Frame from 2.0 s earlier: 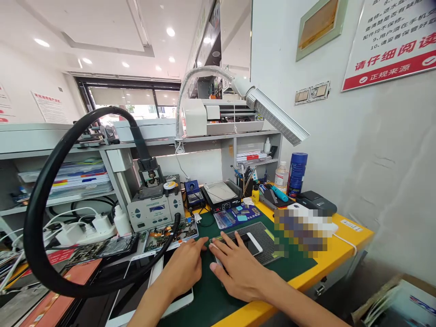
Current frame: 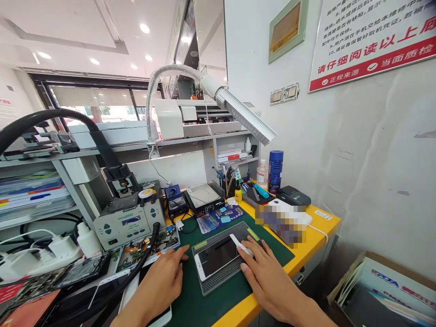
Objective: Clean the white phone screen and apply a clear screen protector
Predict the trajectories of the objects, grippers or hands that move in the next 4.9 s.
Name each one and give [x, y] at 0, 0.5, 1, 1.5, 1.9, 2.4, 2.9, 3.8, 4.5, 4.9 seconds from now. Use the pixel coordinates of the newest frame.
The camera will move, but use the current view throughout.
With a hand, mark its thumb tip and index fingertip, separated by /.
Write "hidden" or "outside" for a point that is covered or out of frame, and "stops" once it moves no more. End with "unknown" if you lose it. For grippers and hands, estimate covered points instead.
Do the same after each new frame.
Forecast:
small white cleaning wipe: [245, 249] [241, 247] [243, 248] [240, 246] [236, 243] [225, 236] [199, 250] [250, 233] [242, 228] [242, 228]
left hand: [179, 266]/[189, 247] [179, 266]/[189, 247] [179, 266]/[189, 248] [180, 266]/[189, 248] [179, 266]/[190, 247] [179, 267]/[190, 247] [178, 266]/[190, 248] [180, 265]/[190, 247] [188, 250]/[195, 239] [187, 258]/[199, 246]
right hand: [243, 267]/[233, 248] [246, 260]/[235, 246] [247, 250]/[240, 236] [243, 242]/[240, 246] [235, 237]/[233, 241] [227, 233]/[228, 238] [205, 247]/[204, 255] [249, 228]/[250, 235] [228, 192]/[230, 190] [222, 194]/[224, 193]

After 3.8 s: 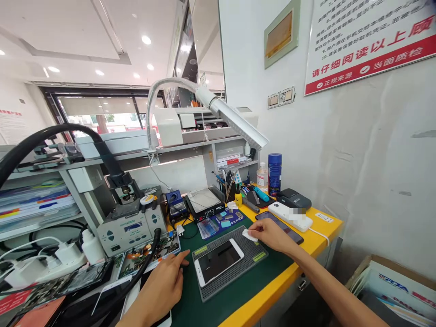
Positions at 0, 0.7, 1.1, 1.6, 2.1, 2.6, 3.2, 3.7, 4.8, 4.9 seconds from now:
left hand: [181, 267]/[190, 249] [189, 252]/[196, 242] [188, 260]/[200, 249] [188, 260]/[201, 248] [188, 261]/[200, 248] [190, 262]/[200, 246] [192, 260]/[201, 246] stops
right hand: [249, 231]/[250, 237] [229, 195]/[230, 193] [223, 197]/[225, 195] [226, 195]/[227, 199] [228, 191]/[229, 197] [228, 189]/[228, 195] [227, 197]/[226, 200] [225, 192]/[225, 201] [226, 193]/[227, 197] [226, 193]/[227, 197]

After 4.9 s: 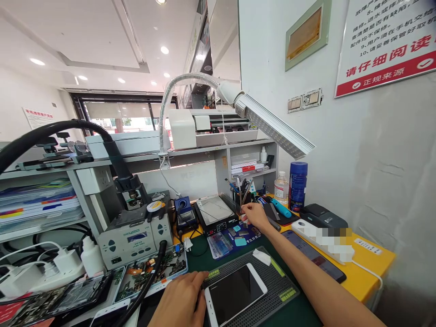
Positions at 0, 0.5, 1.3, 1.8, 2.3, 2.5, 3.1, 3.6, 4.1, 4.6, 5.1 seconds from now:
clear screen protector: [230, 203] [229, 203] [206, 207] [193, 242] [192, 238] [194, 227] [190, 242] [178, 244] [183, 246] stops
left hand: [201, 291]/[210, 276] [200, 292]/[210, 276] [201, 262]/[202, 252] [168, 241]/[176, 237] [170, 241]/[171, 234] [173, 240]/[175, 234] [185, 246]/[190, 235] [187, 246]/[190, 238] [180, 243]/[185, 242] [181, 244]/[188, 237] [184, 246]/[191, 241]
right hand: [240, 207]/[241, 210] [239, 207]/[240, 212] [229, 206]/[227, 212] [214, 237]/[214, 238] [212, 243]/[208, 237] [213, 236]/[207, 227] [211, 250]/[205, 233] [211, 245]/[207, 234] [210, 246]/[205, 246] [209, 251]/[207, 248] [208, 251]/[206, 239]

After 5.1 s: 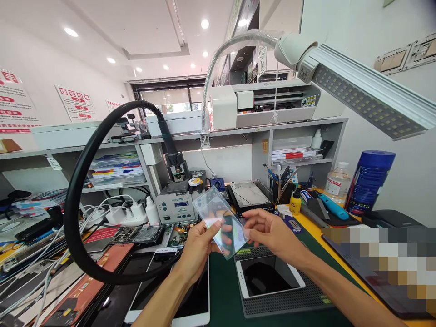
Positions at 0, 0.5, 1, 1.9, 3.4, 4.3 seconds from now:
clear screen protector: [221, 223] [223, 222] [230, 232] [233, 231] [259, 202] [261, 202]
clear plastic backing film: hidden hidden hidden [213, 220] [162, 237] [164, 245]
left hand: [222, 221]/[227, 218] [224, 221]/[228, 219] [219, 217]/[222, 212] [208, 211]/[214, 208] [168, 254]/[187, 234] [186, 261]/[183, 239]
right hand: [245, 230]/[242, 219] [249, 237]/[238, 236] [243, 233]/[245, 238] [246, 230]/[244, 235] [265, 204]/[264, 205] [267, 205]/[266, 206]

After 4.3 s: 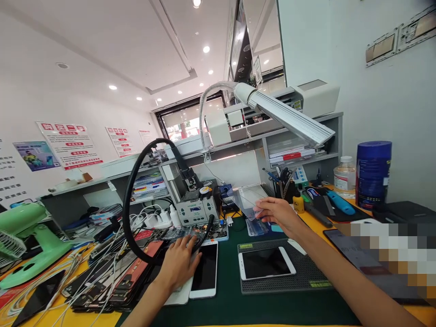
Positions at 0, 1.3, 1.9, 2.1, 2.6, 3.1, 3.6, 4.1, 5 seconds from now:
clear screen protector: [251, 202] [258, 254] [261, 258] stops
left hand: [198, 251]/[196, 236] [244, 247]/[242, 251] [244, 253]/[243, 253] stops
right hand: [255, 204]/[256, 205] [270, 244]/[268, 243] [273, 246]/[274, 246] [273, 246]/[275, 246] [273, 247]/[274, 247] stops

